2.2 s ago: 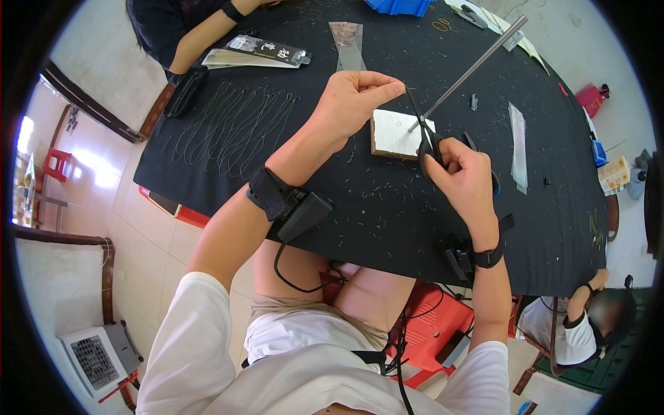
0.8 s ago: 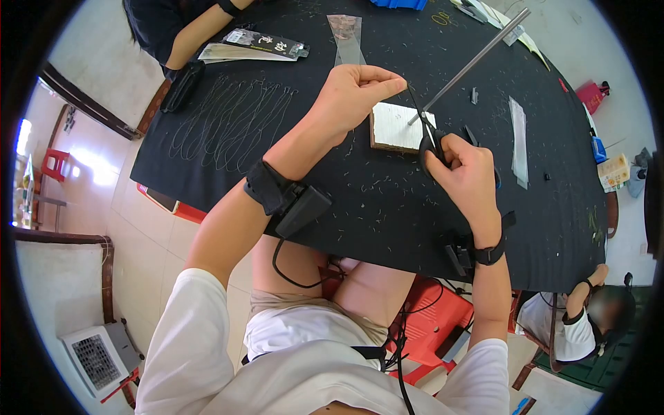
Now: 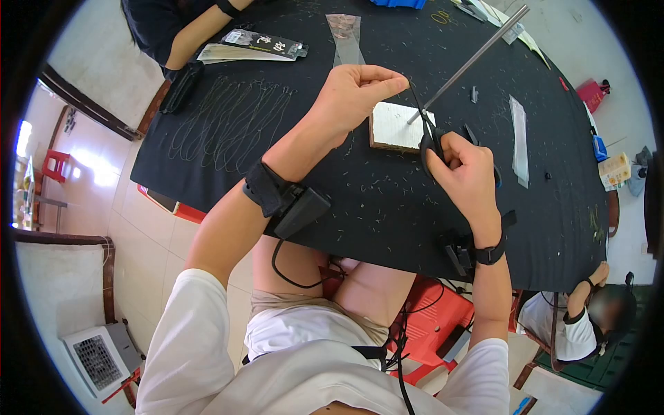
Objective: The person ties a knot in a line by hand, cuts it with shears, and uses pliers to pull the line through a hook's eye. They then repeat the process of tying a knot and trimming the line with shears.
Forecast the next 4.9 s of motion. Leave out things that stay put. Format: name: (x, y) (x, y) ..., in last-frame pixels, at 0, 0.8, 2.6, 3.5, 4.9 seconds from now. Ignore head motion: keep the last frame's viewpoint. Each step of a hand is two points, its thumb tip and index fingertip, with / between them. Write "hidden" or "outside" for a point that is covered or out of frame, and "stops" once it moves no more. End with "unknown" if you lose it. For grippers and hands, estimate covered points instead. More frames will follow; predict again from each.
black shears: (427, 132) (430, 121) hidden (412, 160) (401, 171)
thin green fishing line: (410, 81) (412, 77) (531, 16) (525, 16) (499, 28)
left hand: (407, 84)/(404, 81) (403, 74)/(405, 76) (526, 3)/(516, 7) (517, 10)/(517, 17) (419, 18)/(430, 30)
right hand: (429, 153)/(447, 161) (432, 144)/(437, 134) unknown

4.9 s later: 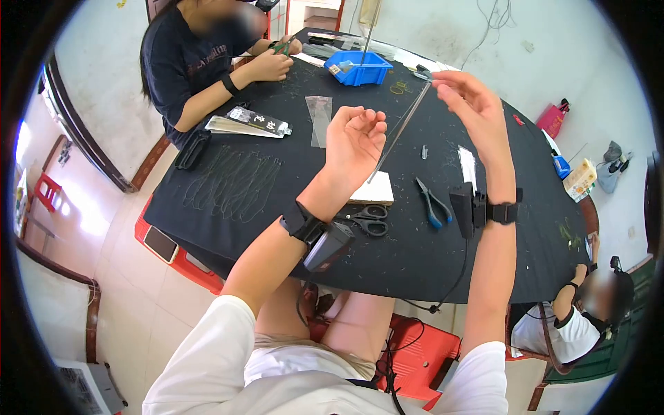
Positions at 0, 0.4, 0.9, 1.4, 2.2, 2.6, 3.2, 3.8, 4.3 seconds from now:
thin green fishing line: (408, 105) (403, 113) (381, 121) (387, 128) (293, 170) (271, 185) (269, 192) stops
left hand: (361, 108)/(368, 115) (357, 111)/(365, 118) (336, 143)/(343, 145) (344, 155)/(354, 153) (259, 211)/(268, 215) (243, 222)/(243, 223) (248, 229)/(244, 230) stops
right hand: (447, 86)/(442, 78) (429, 84)/(424, 81) (425, 84)/(420, 82) (424, 79)/(421, 80) (308, 106)/(305, 101) (292, 148)/(295, 150) (287, 161)/(289, 162) (289, 162)/(289, 161) (289, 155)/(291, 156)

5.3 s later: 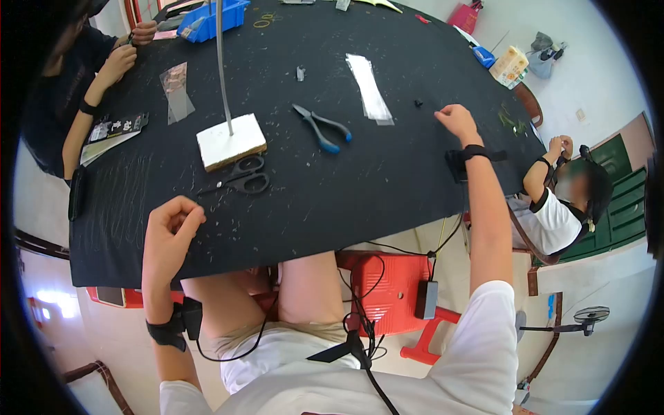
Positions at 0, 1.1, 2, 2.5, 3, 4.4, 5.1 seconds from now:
thin green fishing line: (508, 118) hidden (457, 84) (235, 175) (189, 109) (208, 127) (205, 109)
left hand: (200, 211)/(200, 220) (168, 233)/(170, 241) (162, 246)/(166, 250) (198, 180)/(223, 156) (206, 127)/(202, 155) (201, 122)/(231, 132) (193, 121)/(215, 121)
right hand: (438, 116)/(443, 114) (434, 115)/(442, 112) (458, 77)/(458, 78) (236, 157)/(243, 159) (241, 97)/(233, 104) (229, 149)/(219, 151) (243, 117)/(236, 115)

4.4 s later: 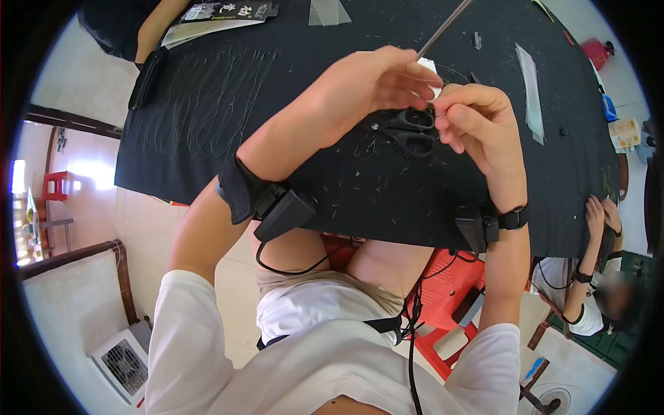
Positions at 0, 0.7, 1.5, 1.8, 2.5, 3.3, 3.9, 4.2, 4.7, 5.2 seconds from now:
thin green fishing line: (448, 73) (454, 49) (431, 47) (445, 74) (450, 86) (454, 94) (440, 82) (436, 88) (443, 86) (446, 84)
left hand: (408, 48)/(435, 81) (414, 45)/(434, 60) (421, 74)/(426, 73) (425, 80)/(427, 82) (432, 96)/(435, 92) (438, 103)/(439, 103) (424, 88)/(426, 94) (424, 86)/(427, 95) (428, 87)/(432, 91) unknown
right hand: (451, 113)/(432, 104) (467, 77)/(450, 65) (457, 79)/(444, 66) (470, 79)/(462, 61) (477, 79)/(470, 61) (474, 78)/(469, 62) (482, 74)/(480, 70) (447, 89)/(441, 80) (454, 85)/(450, 76) (462, 83)/(457, 74)

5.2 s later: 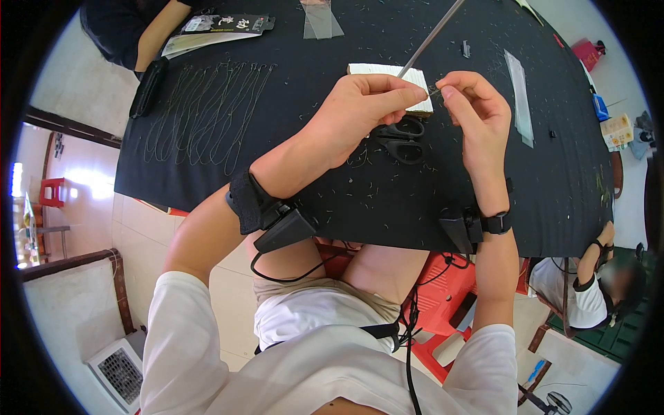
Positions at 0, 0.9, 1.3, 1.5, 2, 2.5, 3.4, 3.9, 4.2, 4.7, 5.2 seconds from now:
right hand: (447, 91)/(442, 82) (439, 96)/(436, 87) (427, 100)/(430, 91) (427, 99)/(428, 86) (428, 98)/(428, 89) (426, 98)/(426, 94) (427, 98)/(428, 89) (430, 97)/(427, 90) (432, 97)/(429, 96) (437, 88)/(431, 88) (437, 88)/(429, 87)

